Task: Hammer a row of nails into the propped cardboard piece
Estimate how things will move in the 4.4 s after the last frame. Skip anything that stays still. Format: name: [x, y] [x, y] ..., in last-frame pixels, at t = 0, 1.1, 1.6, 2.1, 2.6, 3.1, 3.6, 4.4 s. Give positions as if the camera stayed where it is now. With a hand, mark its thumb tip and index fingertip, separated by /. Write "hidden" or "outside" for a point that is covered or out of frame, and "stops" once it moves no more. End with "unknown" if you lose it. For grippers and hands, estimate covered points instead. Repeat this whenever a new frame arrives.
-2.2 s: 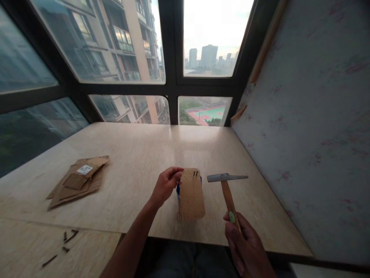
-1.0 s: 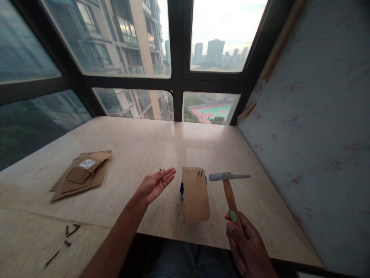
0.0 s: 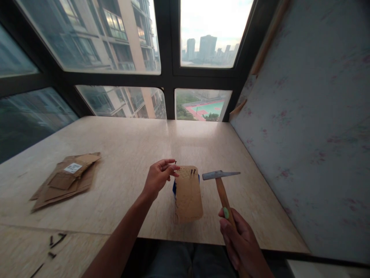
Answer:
wooden-handled hammer: [223, 194] [223, 194] [222, 194] [221, 194] [219, 186] [203, 181] [205, 178] [205, 176]
small dark nail: [175, 162] hidden [191, 171] [191, 171] [190, 171] hidden hidden hidden
left hand: [178, 165]/[176, 163] [187, 170]/[186, 169] [188, 172]/[189, 171] stops
right hand: [222, 217]/[219, 219] [222, 216]/[221, 219] [221, 215]/[220, 219] [220, 215]/[219, 218] [218, 206]/[216, 210] [208, 196]/[207, 200] [210, 194]/[208, 199] [212, 193]/[210, 198]

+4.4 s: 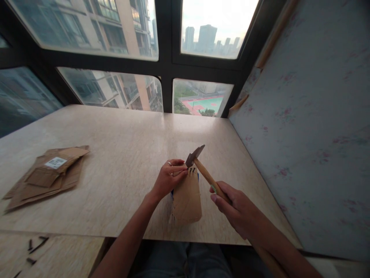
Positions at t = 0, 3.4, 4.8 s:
wooden-handled hammer: [206, 175] hidden [220, 188]
small dark nail: [17, 274] [138, 177] [186, 170]
left hand: [187, 171]/[188, 170] [144, 180]/[145, 177] [182, 169]/[185, 170]

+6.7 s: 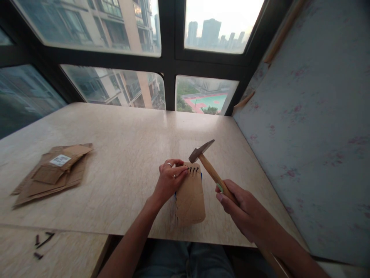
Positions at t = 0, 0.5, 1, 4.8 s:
small dark nail: [38, 256] [38, 256] [38, 256] [106, 202]
left hand: [186, 170]/[188, 170] [179, 169]/[182, 166] [188, 170]/[190, 168] [109, 209]/[112, 205]
right hand: [217, 194]/[218, 201] [220, 200]/[219, 208] [215, 194]/[214, 200] unknown

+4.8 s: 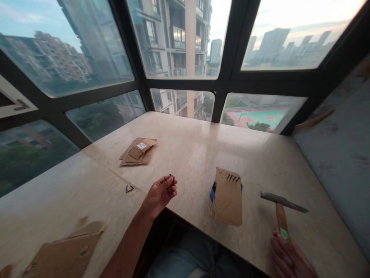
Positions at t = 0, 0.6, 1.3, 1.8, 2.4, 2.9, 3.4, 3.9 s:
wooden-handled hammer: hidden [280, 216] [280, 214] [280, 214] [276, 195] [256, 177] [246, 183] [251, 177]
small dark nail: [170, 175] [225, 169] [229, 173] stops
left hand: [173, 180]/[172, 179] [222, 172]/[221, 172] [224, 174]/[227, 174] stops

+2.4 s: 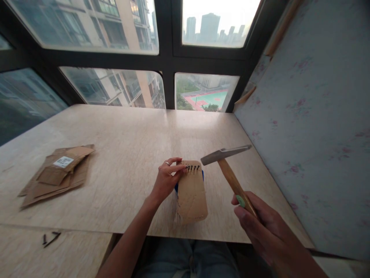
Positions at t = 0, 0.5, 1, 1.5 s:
wooden-handled hammer: [231, 178] [212, 168] [205, 174] [208, 167]
right hand: [235, 206]/[230, 209] [220, 194]/[221, 202] [212, 194]/[216, 202] [215, 190]/[219, 199]

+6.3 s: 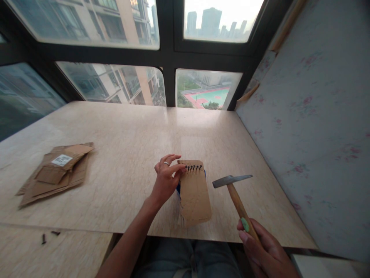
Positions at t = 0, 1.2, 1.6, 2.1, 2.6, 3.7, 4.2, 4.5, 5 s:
wooden-handled hammer: [238, 202] [213, 172] [212, 173] [208, 175] [204, 177] [213, 176] [213, 176] [211, 173] [208, 172]
right hand: [240, 228]/[238, 230] [222, 199]/[219, 207] [220, 201]/[220, 211] [214, 199]/[214, 204] [213, 196]/[215, 202] [221, 200]/[220, 207] [220, 200]/[220, 207] [219, 197]/[218, 204] [216, 196]/[216, 203]

